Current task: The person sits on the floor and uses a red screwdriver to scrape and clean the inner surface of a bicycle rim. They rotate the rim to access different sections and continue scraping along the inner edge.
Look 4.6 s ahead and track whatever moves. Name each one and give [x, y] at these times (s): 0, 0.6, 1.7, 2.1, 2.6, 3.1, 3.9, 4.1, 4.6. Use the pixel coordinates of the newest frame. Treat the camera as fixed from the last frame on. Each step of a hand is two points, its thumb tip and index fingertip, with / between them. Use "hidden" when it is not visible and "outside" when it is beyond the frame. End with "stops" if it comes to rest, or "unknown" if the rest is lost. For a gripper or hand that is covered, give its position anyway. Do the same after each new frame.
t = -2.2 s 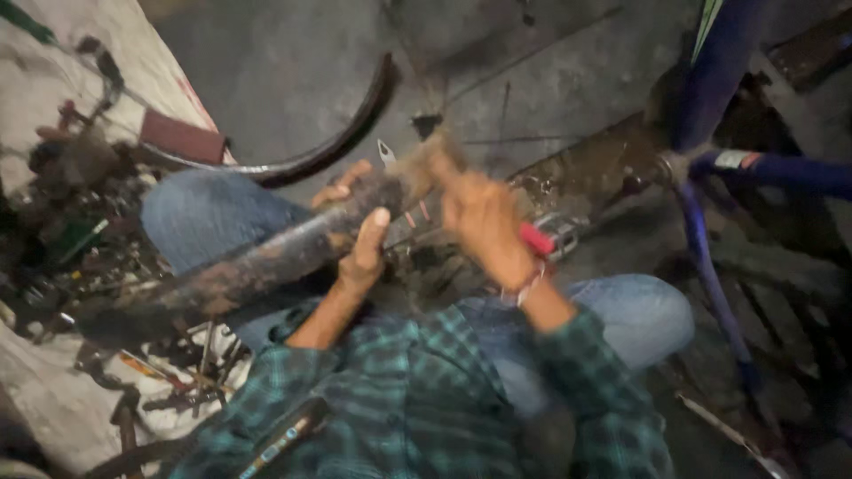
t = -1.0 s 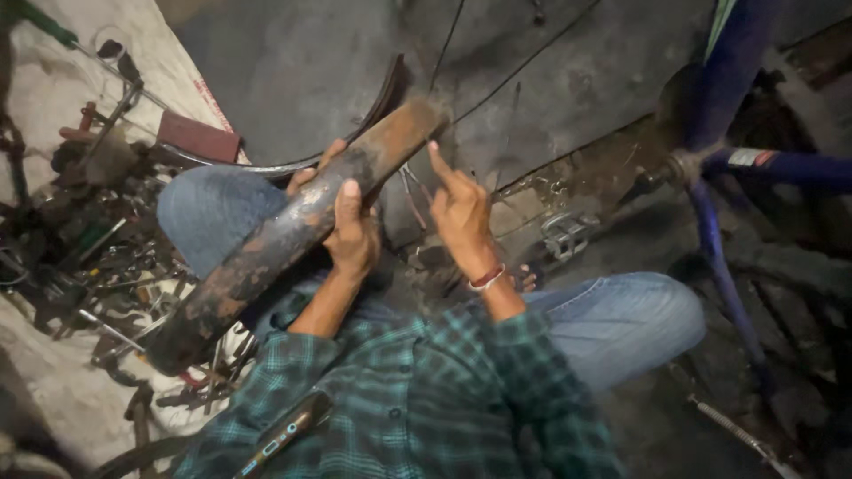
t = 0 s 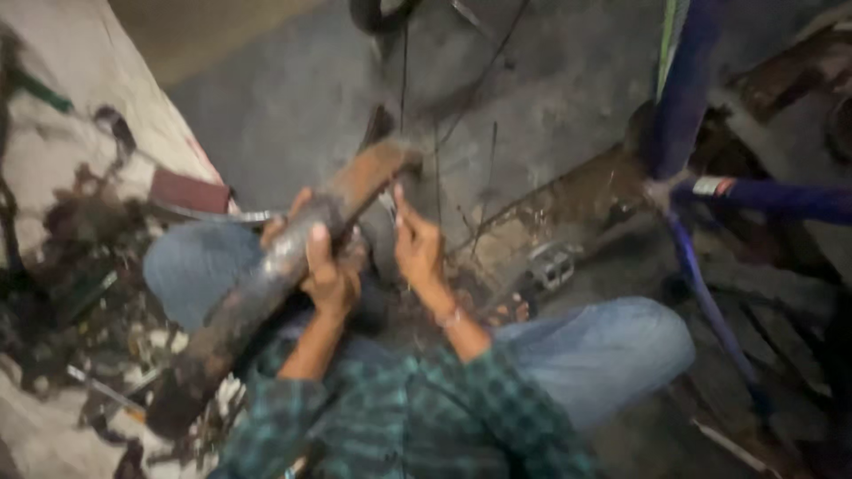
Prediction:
rusty curved bicycle mudguard: [290, 253] [292, 238] [288, 233] [295, 236] [296, 241] stops
pink-handled pliers: [389, 206] [389, 206] [389, 206] [389, 206] [389, 206] [402, 216] [446, 199] [449, 195] [451, 192]
red-handled screwdriver: [399, 213] [426, 249] [434, 260] stops
left hand: [319, 201]/[279, 185] [317, 215]/[279, 204] [314, 216]/[278, 200] [322, 215]/[280, 205] stops
right hand: [410, 207]/[408, 184] [415, 187]/[424, 163] [413, 194]/[441, 171] [386, 185]/[427, 142] [403, 177]/[428, 144] [405, 230]/[415, 212] [455, 243]/[448, 213] [466, 233]/[458, 203] [475, 223]/[465, 204]

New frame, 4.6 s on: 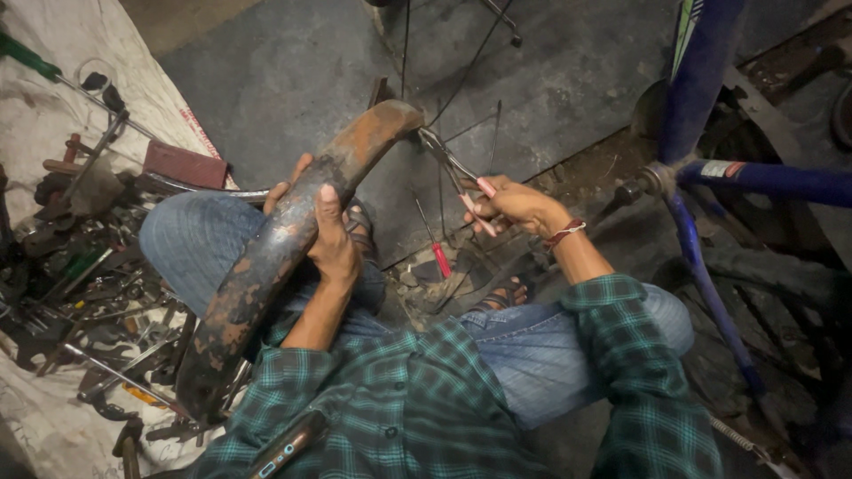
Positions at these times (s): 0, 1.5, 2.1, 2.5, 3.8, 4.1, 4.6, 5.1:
pink-handled pliers: [453, 169] [457, 166] [459, 166] [459, 165] [436, 216] [453, 176] stops
right hand: [476, 205]/[465, 186] [483, 201]/[468, 187] [485, 201]/[469, 182] [487, 200]/[471, 181] [443, 240]/[447, 245] [466, 214]/[461, 206] [468, 209]/[463, 182] [464, 205]/[448, 199]

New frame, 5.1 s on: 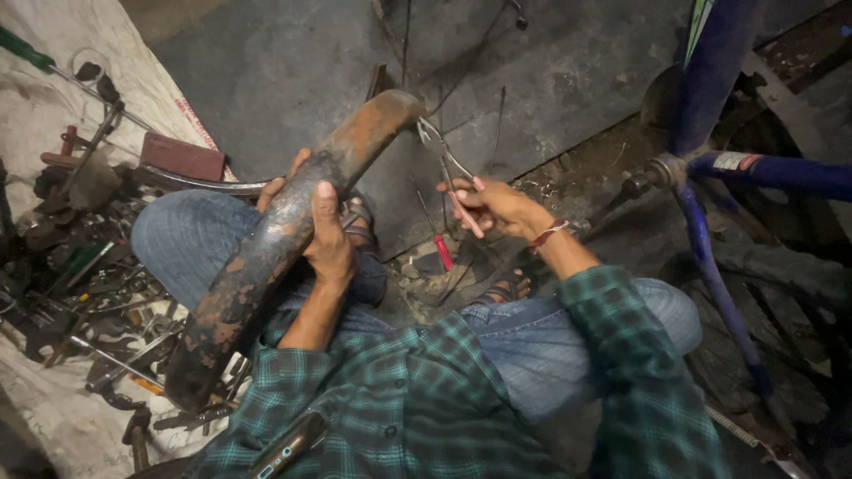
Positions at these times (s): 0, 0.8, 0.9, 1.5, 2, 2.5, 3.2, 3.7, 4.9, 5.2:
pink-handled pliers: [446, 166] [394, 207] [411, 180] [419, 164] [415, 165] [396, 200] [370, 203] [390, 194] [377, 197] [377, 197]
right hand: [460, 195]/[443, 189] [385, 233]/[387, 227] [396, 227]/[401, 211] [410, 203]/[413, 174] [411, 190]/[395, 177] [390, 236]/[395, 210] [388, 219]/[369, 206] [385, 194]/[410, 179] [372, 164]/[410, 108] [366, 165]/[393, 115]

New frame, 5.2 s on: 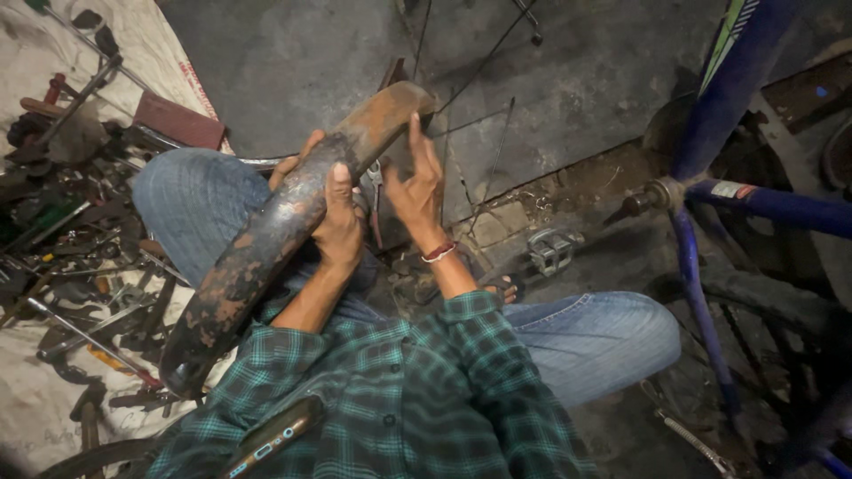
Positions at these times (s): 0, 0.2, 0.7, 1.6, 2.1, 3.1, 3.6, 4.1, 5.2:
rusty curved bicycle mudguard: [301, 197] [301, 195] [302, 198] [298, 196] [297, 194] [299, 203] [296, 204] [301, 203] [182, 81]
red-handled screwdriver: [433, 238] [433, 238] [433, 238] [395, 171] [419, 158] [439, 151] [423, 156] [397, 196] [447, 181]
left hand: [340, 166]/[296, 157] [341, 167]/[295, 157] [344, 166]/[295, 153] [331, 177]/[285, 160] [332, 176]/[285, 161] [340, 181]/[293, 166] [336, 177]/[287, 163] [334, 182]/[289, 167] outside
right hand: [379, 157]/[415, 111] [392, 159]/[413, 107] [455, 178]/[461, 179] [395, 182]/[396, 167] [404, 174]/[410, 152] [438, 167]/[443, 154] [413, 163]/[424, 133] [415, 152]/[420, 129] [409, 197]/[424, 148]

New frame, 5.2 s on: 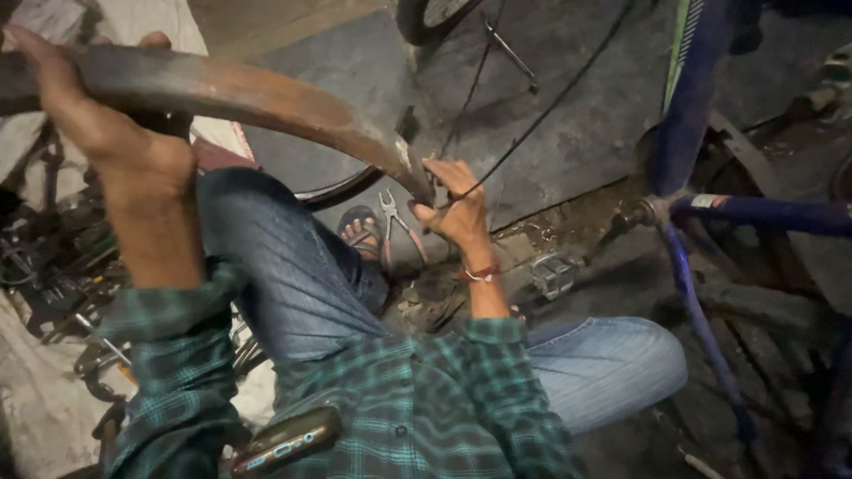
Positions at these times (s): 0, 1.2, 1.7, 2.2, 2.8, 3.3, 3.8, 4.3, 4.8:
rusty curved bicycle mudguard: [233, 93] [296, 138] [319, 135] [327, 140] [329, 141] [328, 148] [323, 149] [310, 152] [273, 152]
red-handled screwdriver: [446, 186] hidden hidden hidden hidden hidden hidden [463, 287] [468, 307]
left hand: [18, 52]/[89, 38] [410, 254]/[358, 161] [408, 269]/[405, 213] [408, 249]/[407, 222] [402, 246]/[405, 226] [407, 257]/[404, 233] [392, 241]/[399, 225] [403, 249]/[396, 232] [376, 233]/[386, 236]
right hand: [414, 205]/[426, 160] [414, 278]/[438, 239] [410, 268]/[442, 233] [410, 270]/[440, 234] [415, 272]/[448, 230] [418, 273]/[446, 234] [413, 273]/[437, 234] [411, 276]/[434, 232] [416, 288]/[436, 247]

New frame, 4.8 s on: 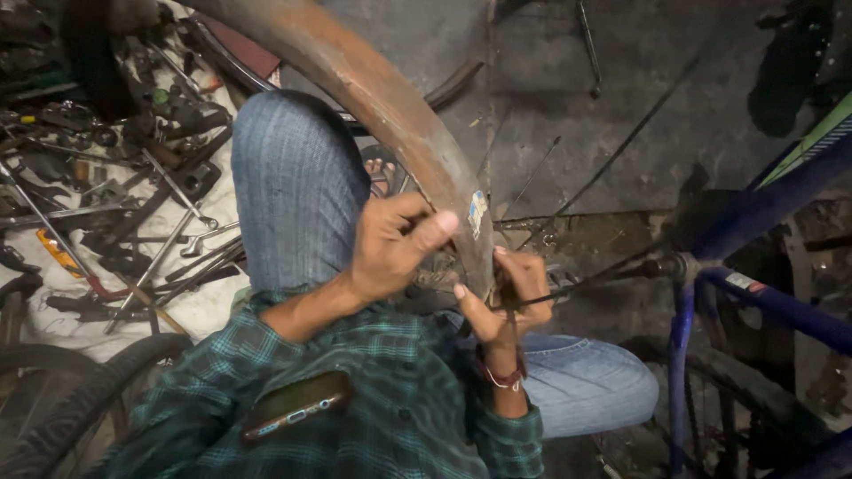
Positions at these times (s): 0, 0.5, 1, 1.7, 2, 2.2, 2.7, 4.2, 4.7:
rusty curved bicycle mudguard: [353, 73] [353, 91] [345, 103] [368, 149] [402, 154] [417, 155] [409, 131] [399, 118] [401, 116]
red-handled screwdriver: [513, 326] [533, 354] [561, 356] [566, 307] [653, 413] [634, 448] [673, 403] [588, 457] [581, 454]
left hand: [453, 223]/[455, 226] [453, 246]/[470, 243] [438, 254]/[457, 232] [444, 194]/[405, 132] [461, 208]/[435, 145] [474, 208]/[450, 146] [473, 191]/[455, 154] [469, 189]/[457, 172] [474, 189]/[464, 175]
right hand: [459, 286]/[496, 251] [474, 304]/[513, 266] [495, 318]/[528, 275] [529, 319]/[558, 275] [647, 422]/[679, 422] [659, 464]/[685, 465] [588, 360]/[589, 349] [557, 407]/[575, 403] [549, 407]/[569, 401]

